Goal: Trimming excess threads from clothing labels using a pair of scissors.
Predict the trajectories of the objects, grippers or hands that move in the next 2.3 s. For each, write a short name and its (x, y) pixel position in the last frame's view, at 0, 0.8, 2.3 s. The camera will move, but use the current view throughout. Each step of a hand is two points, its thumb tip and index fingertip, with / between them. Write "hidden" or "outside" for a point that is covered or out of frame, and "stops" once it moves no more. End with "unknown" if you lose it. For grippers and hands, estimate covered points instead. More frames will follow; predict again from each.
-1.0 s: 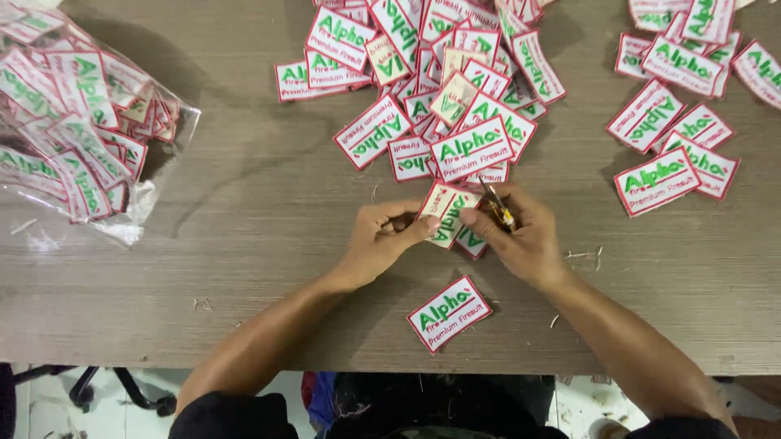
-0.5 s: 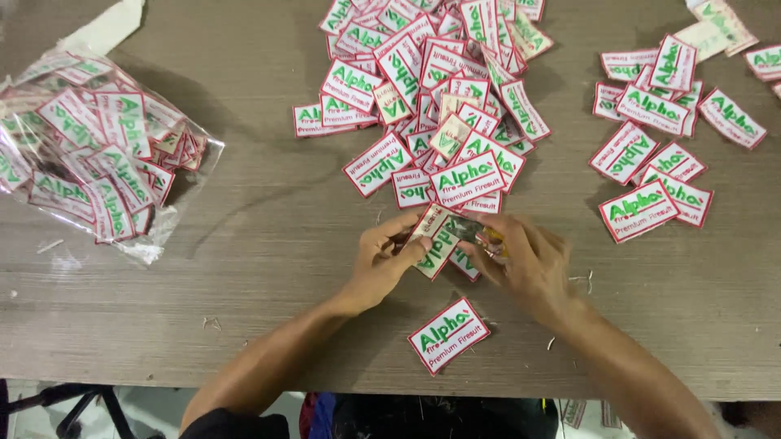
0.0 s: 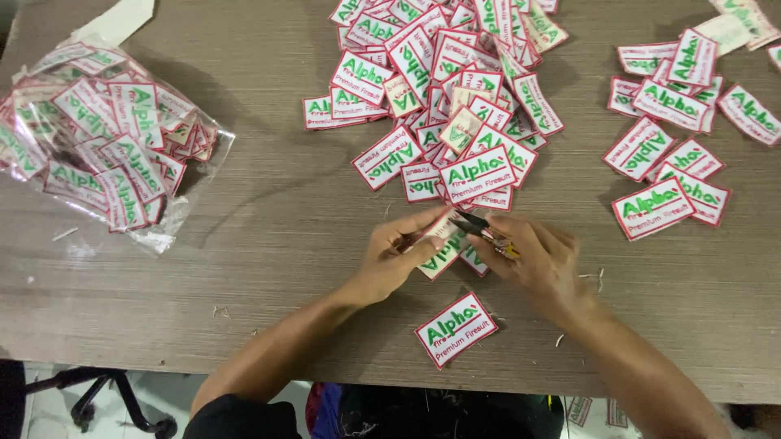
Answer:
cream-backed Alpha label with red border: (441, 244) (448, 234) (456, 231)
yellow-handled thread snips: (484, 233) (475, 244) (499, 225)
left hand: (446, 239)/(447, 203) (439, 219)/(448, 206) (442, 230)/(440, 220)
right hand: (474, 232)/(489, 218) (466, 246)/(475, 232) (477, 231)/(483, 237)

